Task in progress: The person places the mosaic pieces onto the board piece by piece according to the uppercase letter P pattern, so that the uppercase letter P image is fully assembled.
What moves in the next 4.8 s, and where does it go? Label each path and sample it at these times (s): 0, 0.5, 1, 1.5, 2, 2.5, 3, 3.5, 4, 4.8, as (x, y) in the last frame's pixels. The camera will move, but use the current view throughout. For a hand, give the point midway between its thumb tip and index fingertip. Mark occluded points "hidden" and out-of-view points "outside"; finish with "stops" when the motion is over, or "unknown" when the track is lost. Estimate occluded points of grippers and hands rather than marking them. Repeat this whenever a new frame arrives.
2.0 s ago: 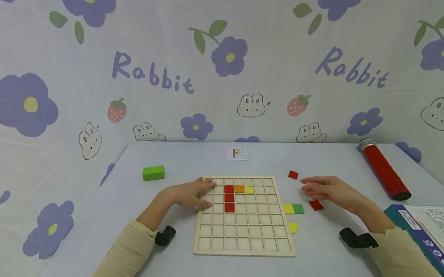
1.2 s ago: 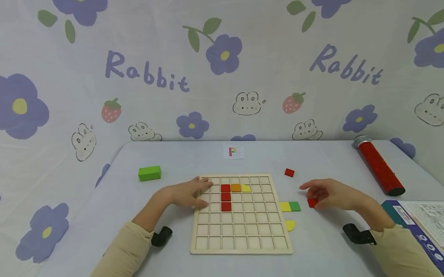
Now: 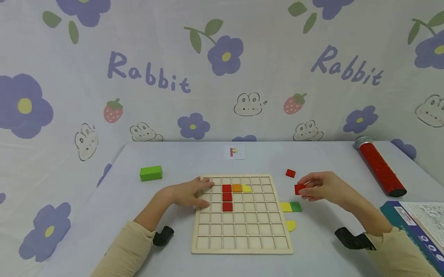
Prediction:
red square tile: (300, 189) (267, 198) (251, 208) (237, 213) (232, 216) (229, 217) stops
right hand: (294, 184) (265, 192) (250, 199) (240, 204) (235, 206) (233, 205) (232, 203) (247, 186) (274, 160) (290, 152)

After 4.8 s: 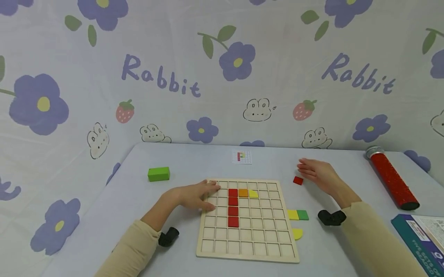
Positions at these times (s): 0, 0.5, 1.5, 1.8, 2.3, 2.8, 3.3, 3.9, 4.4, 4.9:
red square tile: (298, 180) (297, 181) (302, 177) (301, 174) (288, 177) (273, 186) (259, 200) (244, 218) (243, 229) (236, 232)
right hand: (298, 157) (292, 170) (296, 176) (295, 174) (285, 174) (271, 182) (258, 194) (246, 210) (245, 221) (239, 222)

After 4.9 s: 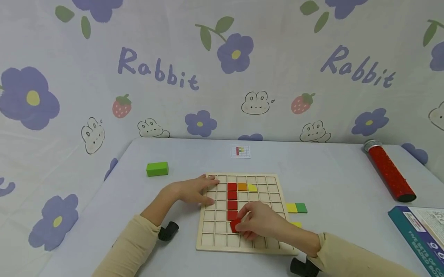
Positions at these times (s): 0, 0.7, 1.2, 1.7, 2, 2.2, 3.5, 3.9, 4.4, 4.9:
right hand: (238, 216) (238, 218) (237, 218) (238, 218) (241, 216) (240, 217) (239, 218) (241, 214) (245, 208) (266, 178)

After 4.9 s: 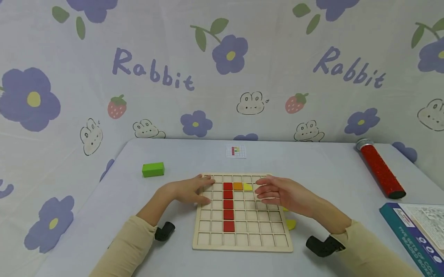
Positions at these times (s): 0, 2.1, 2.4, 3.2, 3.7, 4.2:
green square tile: hidden (300, 199) (295, 194) (263, 197) (248, 202) (243, 203)
right hand: (261, 178) (294, 195) (291, 188) (263, 189) (249, 193) (244, 194)

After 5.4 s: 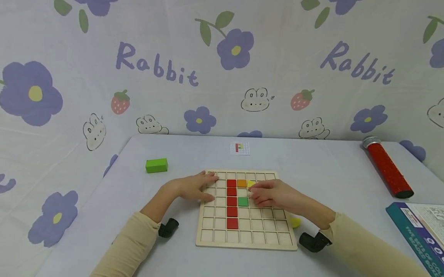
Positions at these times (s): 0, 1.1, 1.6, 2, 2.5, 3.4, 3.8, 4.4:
yellow quarter-circle tile: (295, 222) (295, 222) (296, 223) (298, 220) (297, 220) (285, 204) (273, 200) (257, 201)
right hand: (252, 185) (284, 201) (288, 212) (292, 210) (289, 210) (281, 197) (268, 193) (255, 193)

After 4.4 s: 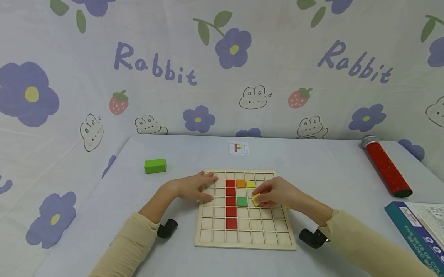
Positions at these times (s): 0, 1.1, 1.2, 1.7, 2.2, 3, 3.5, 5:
yellow square tile: (289, 203) (289, 203) (289, 203) (289, 203) (289, 203) (291, 206) (297, 208) hidden
right hand: (254, 192) (253, 192) (253, 191) (272, 179) (279, 185) (283, 198) (287, 194) unknown

